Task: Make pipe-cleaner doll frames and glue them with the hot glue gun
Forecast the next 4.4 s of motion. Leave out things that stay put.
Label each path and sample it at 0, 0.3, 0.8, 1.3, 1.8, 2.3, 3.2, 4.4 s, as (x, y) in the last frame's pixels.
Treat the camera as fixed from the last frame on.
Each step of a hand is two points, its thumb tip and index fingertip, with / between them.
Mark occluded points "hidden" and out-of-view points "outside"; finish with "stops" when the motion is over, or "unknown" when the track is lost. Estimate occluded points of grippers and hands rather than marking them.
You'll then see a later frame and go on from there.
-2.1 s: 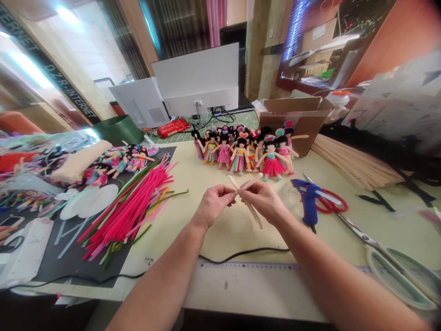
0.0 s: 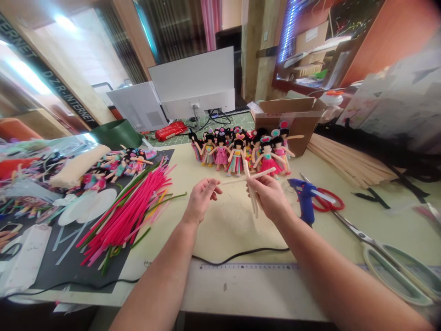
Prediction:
beige pipe-cleaner doll frame: (249, 183) (243, 188) (232, 191) (236, 188) (228, 193) stops
left hand: (217, 180)/(221, 184) (231, 187)/(234, 187) (234, 190)/(235, 189) (226, 187)/(227, 196) (231, 188)/(231, 193) (233, 188)/(232, 193) (234, 190)/(228, 190) (235, 191)/(236, 192)
right hand: (246, 177)/(249, 182) (242, 181)/(243, 184) (235, 191)/(234, 188) (241, 183)/(240, 185) (234, 191)/(233, 188) (235, 189)/(236, 189) (230, 191)/(229, 192) (231, 194)/(235, 195)

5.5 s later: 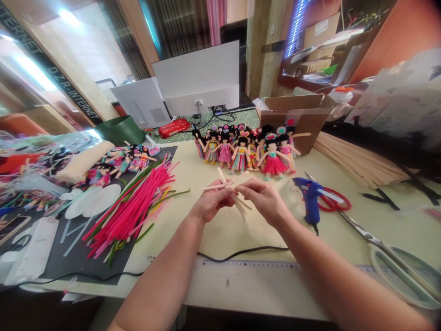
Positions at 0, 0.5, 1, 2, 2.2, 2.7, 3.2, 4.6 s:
beige pipe-cleaner doll frame: (229, 189) (232, 192) (232, 191) (231, 197) (234, 198) (228, 191) (231, 193) (234, 196)
left hand: (233, 188)/(234, 183) (239, 191)/(243, 186) (238, 193)/(238, 183) (241, 200)/(233, 176) (244, 203)/(237, 177) (237, 191)/(230, 179) (238, 191)/(241, 186) (238, 190)/(242, 189)
right hand: (240, 188)/(238, 193) (237, 194)/(234, 195) (237, 192)/(236, 198) (240, 198)/(239, 203) (242, 201)/(241, 206) (238, 193)/(239, 198) (242, 192)/(235, 195) (311, 84)/(314, 93)

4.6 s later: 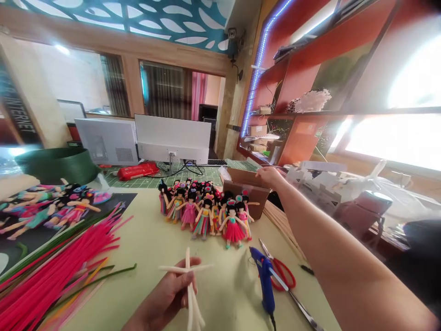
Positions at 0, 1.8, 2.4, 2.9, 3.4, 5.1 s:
beige pipe-cleaner doll frame: (189, 277) (186, 277) (186, 277) (186, 279) (186, 277) (181, 270)
left hand: (194, 270)/(200, 263) (191, 267)/(199, 262) (191, 268)/(200, 263) (191, 267)/(200, 263) (191, 272)/(198, 261) (184, 265)/(184, 257)
right hand: (254, 170)/(257, 176) (250, 174)/(247, 172) (244, 176)/(244, 180) (244, 172)/(246, 172) (241, 160)/(240, 154) (190, 316)/(180, 296)

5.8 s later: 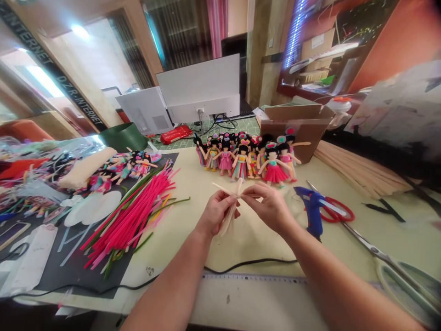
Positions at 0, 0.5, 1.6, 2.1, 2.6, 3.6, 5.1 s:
beige pipe-cleaner doll frame: (234, 200) (239, 202) (227, 194) (230, 197) (235, 198) (226, 195) (220, 197)
left hand: (236, 196)/(234, 198) (241, 198)/(237, 201) (228, 190)/(226, 194) (231, 192)/(233, 195) (233, 193)/(234, 197) (227, 191)/(228, 194) (221, 192)/(221, 193)
right hand: (244, 195)/(243, 199) (247, 192)/(248, 198) (255, 118)/(256, 121) (233, 195)/(236, 192) (236, 196)/(239, 195) (224, 205)/(229, 206) unknown

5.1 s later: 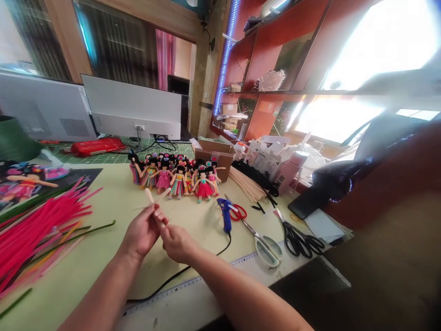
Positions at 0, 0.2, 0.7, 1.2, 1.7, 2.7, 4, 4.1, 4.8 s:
beige pipe-cleaner doll frame: (154, 211) (145, 210) (152, 211) (152, 209) (156, 211) (141, 205) (151, 218) (149, 217) (146, 217)
left hand: (156, 206)/(156, 207) (150, 204)/(150, 206) (156, 207)/(157, 209) (156, 206)/(157, 209) (158, 207)/(160, 210) (143, 199)/(143, 203) (153, 211)/(144, 215) (148, 210)/(139, 216) (181, 250)/(181, 232)

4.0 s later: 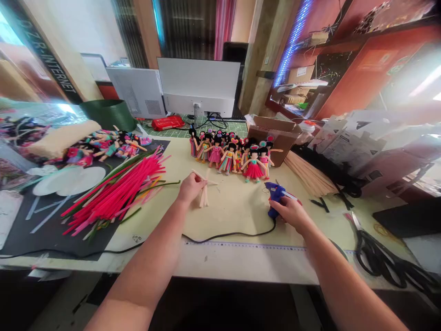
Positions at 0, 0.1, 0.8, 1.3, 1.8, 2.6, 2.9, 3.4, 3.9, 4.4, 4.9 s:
beige pipe-cleaner doll frame: (205, 186) (204, 185) (202, 184) (202, 184) (202, 184) (202, 184) (202, 184) (207, 179) (203, 172) stops
blue hot glue gun: (276, 195) (277, 195) (284, 196) (284, 197) (288, 195) (289, 196) (291, 196) (292, 196) (291, 197) (294, 195) (296, 196)
left hand: (208, 180)/(201, 182) (204, 179)/(197, 182) (229, 219)/(229, 204) (235, 226)/(234, 208) (247, 244)/(246, 219) (232, 215)/(222, 196) (242, 239)/(234, 212) (230, 205)/(225, 191) (243, 222)/(238, 204) (238, 209)/(230, 193) (243, 206)/(237, 192)
right hand: (269, 202)/(272, 207) (269, 202)/(270, 208) (278, 203)/(274, 205) (277, 204)/(273, 206) (280, 203)/(276, 203) (283, 203)/(276, 203) (284, 204)/(278, 204) (284, 204)/(278, 204) (284, 204)/(279, 206) (286, 204)/(282, 206) (289, 204)/(284, 205)

